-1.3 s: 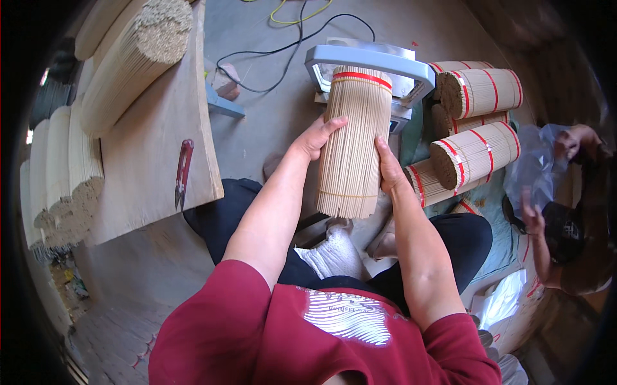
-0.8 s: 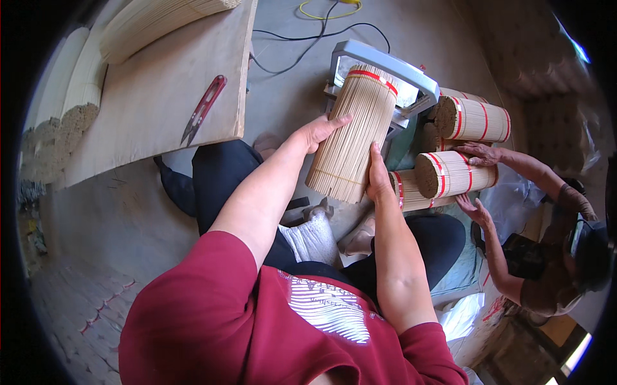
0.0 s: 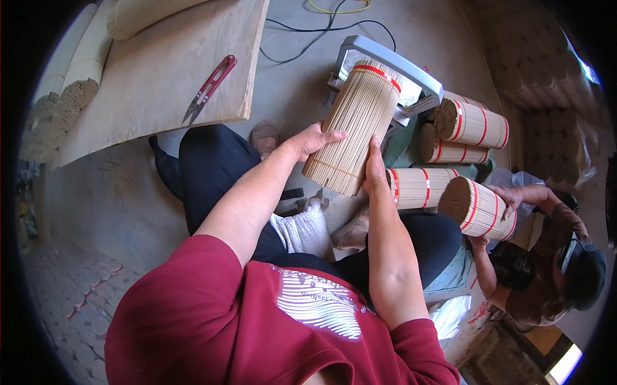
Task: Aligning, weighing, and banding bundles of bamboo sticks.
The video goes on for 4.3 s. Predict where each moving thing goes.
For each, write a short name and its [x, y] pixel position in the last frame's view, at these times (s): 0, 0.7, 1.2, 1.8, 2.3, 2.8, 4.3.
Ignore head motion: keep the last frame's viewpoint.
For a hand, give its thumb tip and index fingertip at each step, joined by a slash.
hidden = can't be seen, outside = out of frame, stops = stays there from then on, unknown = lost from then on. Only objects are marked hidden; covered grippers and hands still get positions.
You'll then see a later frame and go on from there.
bundle of bamboo sticks: [354, 127] [368, 111] [380, 85] [380, 84] [379, 85] [377, 90] [392, 90]
left hand: [348, 135]/[344, 130] [360, 114]/[357, 113] [373, 82]/[371, 86] [376, 81]/[372, 84] [377, 81]/[372, 85] [359, 111]/[350, 102] [381, 96]/[377, 100]
right hand: [376, 137]/[357, 139] [389, 122]/[373, 125] [399, 92]/[388, 100] [401, 89]/[389, 96] [401, 89]/[387, 96] [373, 112]/[391, 115] [400, 107]/[401, 111]

